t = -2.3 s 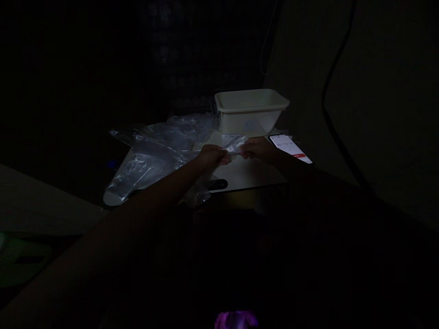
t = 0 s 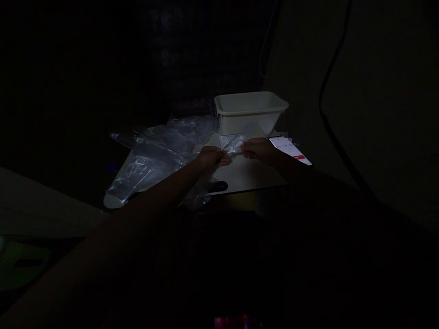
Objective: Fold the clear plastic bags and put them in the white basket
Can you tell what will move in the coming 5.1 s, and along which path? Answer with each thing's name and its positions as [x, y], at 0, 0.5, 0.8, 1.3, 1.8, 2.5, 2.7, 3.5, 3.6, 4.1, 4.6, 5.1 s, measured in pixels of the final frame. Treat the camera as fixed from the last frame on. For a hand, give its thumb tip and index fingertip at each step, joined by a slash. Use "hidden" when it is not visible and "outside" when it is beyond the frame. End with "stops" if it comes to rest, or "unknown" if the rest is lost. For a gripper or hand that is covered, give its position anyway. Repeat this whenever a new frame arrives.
small folded clear plastic bag: [232, 144] [234, 147] [233, 145] [231, 149] [231, 151] [232, 151] [232, 153] [233, 157] stops

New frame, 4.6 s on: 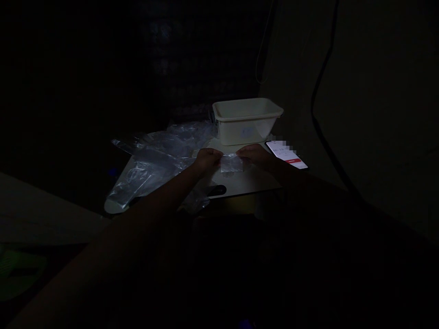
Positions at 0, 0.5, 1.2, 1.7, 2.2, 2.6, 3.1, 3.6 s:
small folded clear plastic bag: [231, 163] [230, 162] [237, 157] [246, 159] [244, 150] [256, 95] [238, 127] [235, 132]
left hand: [222, 155]/[223, 157] [222, 154]/[221, 155] [216, 142]/[216, 144] [217, 116]/[212, 122] [225, 118]/[223, 118] [224, 133]/[225, 131] [226, 141]/[228, 137] [226, 141]/[228, 138]

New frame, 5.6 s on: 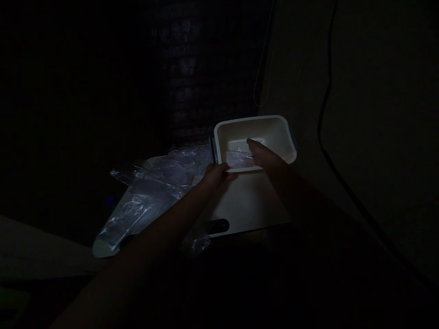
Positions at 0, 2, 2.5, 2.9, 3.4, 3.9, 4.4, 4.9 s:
clear plastic bag: [196, 231] [196, 231] [196, 231] [196, 231] [191, 220] [190, 220] [201, 208] [232, 189]
left hand: [229, 169]/[228, 166] [220, 153]/[220, 157] [206, 164]/[207, 162] [202, 170]/[204, 171] [193, 183]/[192, 183] [194, 188]/[193, 189] [201, 183]/[202, 187] [215, 180]/[215, 179]

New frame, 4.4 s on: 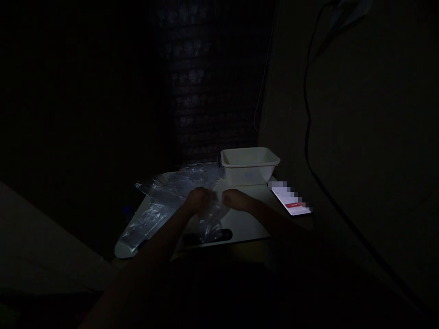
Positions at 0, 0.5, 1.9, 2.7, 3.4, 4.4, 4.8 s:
clear plastic bag: [212, 214] [235, 200] [235, 197] [235, 194] [240, 194] [244, 193] [242, 204]
left hand: [209, 196]/[209, 200] [221, 194]/[221, 193] [224, 187]/[223, 190] [222, 185]/[221, 189] [224, 191]/[219, 194] [219, 199]/[222, 199] [216, 206]/[217, 208]
right hand: [223, 203]/[223, 205] [246, 185]/[248, 187] [244, 182]/[250, 186] [249, 176]/[253, 180] [255, 171]/[259, 176] [270, 203]/[267, 204] [264, 214]/[265, 217]

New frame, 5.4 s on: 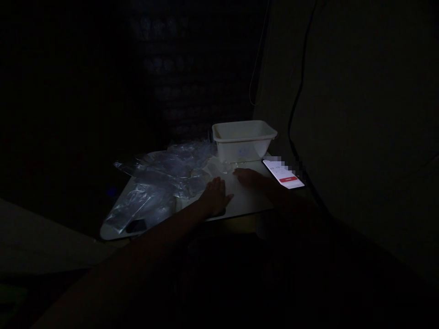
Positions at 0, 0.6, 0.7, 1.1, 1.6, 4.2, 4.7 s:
right hand: [239, 178]/[233, 175] [234, 176]/[227, 171] [234, 174]/[227, 169] [254, 171]/[253, 171] [255, 179]/[255, 176] [240, 167]/[240, 171] [246, 178]/[245, 169]

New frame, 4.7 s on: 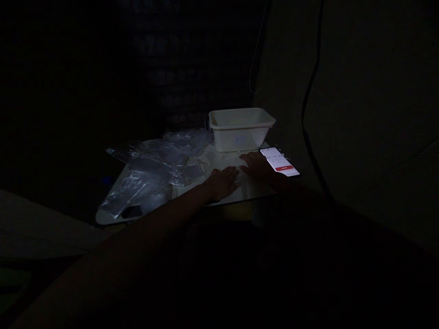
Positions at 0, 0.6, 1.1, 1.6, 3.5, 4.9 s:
left hand: [240, 185]/[240, 173] [239, 189]/[237, 176] [209, 168]/[206, 169] [212, 169]/[213, 167] [217, 177]/[218, 177] [214, 172]/[217, 174]
right hand: [242, 167]/[241, 158] [241, 177]/[239, 162] [241, 179]/[238, 164] [248, 177]/[243, 164] [245, 170]/[235, 157] [251, 189]/[241, 174]

